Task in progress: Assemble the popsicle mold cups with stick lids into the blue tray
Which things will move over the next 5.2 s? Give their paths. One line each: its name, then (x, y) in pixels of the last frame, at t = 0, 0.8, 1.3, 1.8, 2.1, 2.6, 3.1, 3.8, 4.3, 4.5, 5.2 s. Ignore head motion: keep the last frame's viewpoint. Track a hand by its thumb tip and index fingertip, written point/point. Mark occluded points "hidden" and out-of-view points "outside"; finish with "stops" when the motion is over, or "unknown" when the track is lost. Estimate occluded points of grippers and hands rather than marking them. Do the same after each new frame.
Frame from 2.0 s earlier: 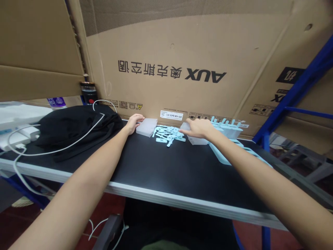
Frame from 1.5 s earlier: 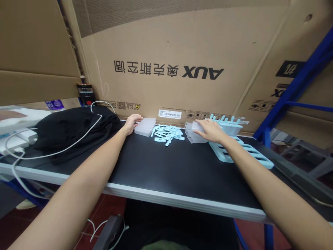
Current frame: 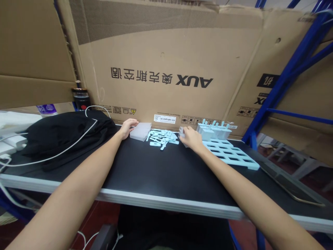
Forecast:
translucent mold cup: hidden hidden hidden hidden (208, 135) (208, 135) (207, 134) (186, 121) (178, 125) (181, 123) (192, 137)
blue stick lid: hidden hidden hidden hidden hidden (208, 125) (208, 126) (178, 122) (168, 131) hidden hidden
right hand: (182, 136)/(184, 132) (184, 133)/(184, 132) (187, 134)/(185, 132) (184, 135)/(185, 133) (183, 135)/(185, 133) (205, 126)/(216, 123) (201, 137)/(210, 138) (184, 125)/(184, 117) (171, 130)/(177, 121) (173, 127)/(181, 120) (193, 140)/(191, 133)

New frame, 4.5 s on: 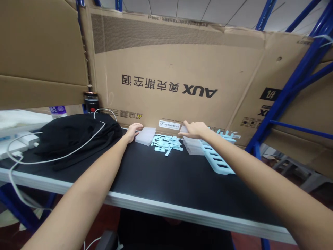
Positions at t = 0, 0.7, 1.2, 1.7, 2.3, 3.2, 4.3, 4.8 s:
translucent mold cup: (185, 130) (195, 144) (194, 146) (193, 146) (193, 146) hidden hidden hidden
translucent mold cup: hidden (230, 145) (230, 145) (228, 144) (242, 140) (199, 141) (194, 141) (197, 143)
blue stick lid: hidden (232, 138) (232, 138) (231, 138) (245, 134) (195, 138) (185, 141) hidden
left hand: (142, 127)/(142, 126) (143, 127)/(142, 126) (143, 127)/(143, 126) (143, 127)/(143, 126) (146, 120)/(144, 118) (176, 134)/(178, 134) (182, 143)/(181, 136) (184, 149)/(183, 147)
right hand: (178, 134)/(185, 127) (198, 148)/(195, 140) (197, 150)/(195, 144) (222, 146)/(232, 143) (234, 136)/(244, 136) (192, 143)/(195, 137) (185, 142)/(189, 133) (194, 149)/(191, 137)

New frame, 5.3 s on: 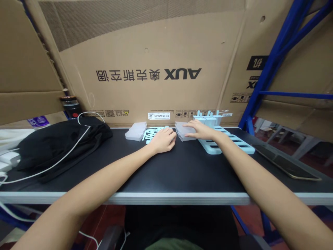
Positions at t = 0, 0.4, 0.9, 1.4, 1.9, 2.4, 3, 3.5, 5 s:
translucent mold cup: (186, 129) (186, 129) (185, 129) (186, 129) (193, 139) (192, 143) stops
translucent mold cup: hidden hidden hidden (210, 122) (210, 122) (210, 122) (211, 123) (213, 121) (186, 130)
left hand: (174, 140)/(175, 140) (174, 140)/(174, 140) (175, 141)/(176, 140) (178, 145)/(178, 146) (176, 145)/(178, 145) (182, 150)/(189, 144) (183, 151)/(191, 143) (182, 146)/(185, 138) (181, 147)/(183, 145)
right hand: (185, 136)/(181, 126) (191, 133)/(184, 127) (196, 133)/(187, 127) (190, 134)/(187, 126) (199, 147)/(195, 136) unknown

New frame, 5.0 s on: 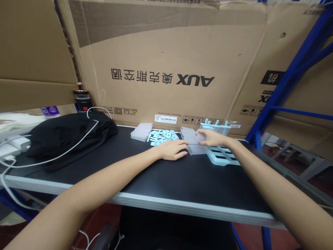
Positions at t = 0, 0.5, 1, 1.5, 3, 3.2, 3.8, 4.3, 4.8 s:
translucent mold cup: (194, 138) (197, 139) (198, 144) stops
translucent mold cup: (207, 131) (207, 131) (207, 131) hidden (186, 124) (190, 122) (194, 161) (198, 162) (200, 159)
left hand: (187, 153)/(188, 151) (186, 152)/(188, 148) (184, 152)/(186, 148) (174, 144)/(170, 145) (179, 151)/(176, 151) (178, 149)/(175, 149) (179, 154)/(175, 154) (185, 160)/(181, 159) (188, 165)/(197, 160)
right hand: (199, 143)/(196, 137) (199, 144)/(196, 134) (197, 153)/(193, 141) unknown

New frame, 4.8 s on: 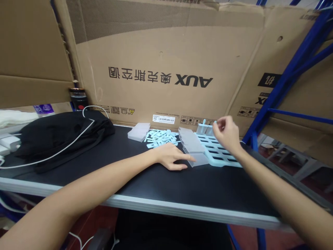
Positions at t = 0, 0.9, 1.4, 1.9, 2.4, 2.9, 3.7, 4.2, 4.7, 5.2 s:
translucent mold cup: hidden hidden (191, 126) (178, 132) (202, 148) (197, 154) stops
translucent mold cup: (210, 131) (210, 131) (210, 131) (210, 131) (210, 131) (210, 131) (211, 131) (222, 126) (191, 131) (188, 131)
blue stick lid: (212, 124) (212, 124) (212, 124) (212, 124) (212, 124) (212, 124) (213, 126) (224, 120) (184, 128) (176, 132)
left hand: (185, 166)/(194, 161) (181, 161)/(182, 159) (180, 162)/(177, 163) (180, 162)/(177, 163) (180, 162)/(177, 163) (180, 162)/(176, 163) (183, 159)/(181, 160) (180, 151)/(177, 153) (174, 139)/(174, 126) (175, 142)/(179, 130)

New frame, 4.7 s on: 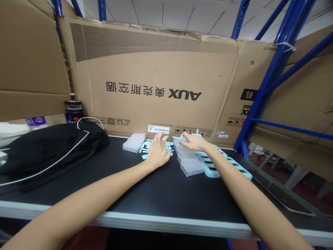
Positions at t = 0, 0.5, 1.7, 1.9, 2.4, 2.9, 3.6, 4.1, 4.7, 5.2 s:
translucent mold cup: (185, 140) (182, 141) (183, 142) (186, 146) (202, 184) (201, 180) (199, 182) stops
translucent mold cup: (195, 139) (195, 139) (195, 139) (195, 139) (195, 139) (195, 139) (197, 138) (189, 129) (172, 133) (200, 167)
blue stick lid: (178, 138) (170, 142) hidden hidden hidden hidden hidden hidden hidden hidden
blue stick lid: (197, 132) (197, 132) (197, 132) (197, 132) (197, 132) (197, 132) (199, 132) (184, 127) (168, 137) hidden
left hand: (169, 149)/(169, 137) (170, 152)/(173, 140) (161, 143)/(162, 136) (160, 157)/(157, 153) (163, 155)/(161, 153) (169, 157)/(167, 156) (172, 164)/(166, 166) (171, 159)/(166, 162) stops
right hand: (180, 142)/(184, 139) (178, 143)/(182, 139) (180, 145)/(180, 138) (182, 154)/(181, 145) (201, 199)/(195, 177) (206, 181)/(200, 175) (192, 139)/(201, 139) (187, 133)/(189, 128) (168, 141)/(171, 130) (198, 178)/(189, 157)

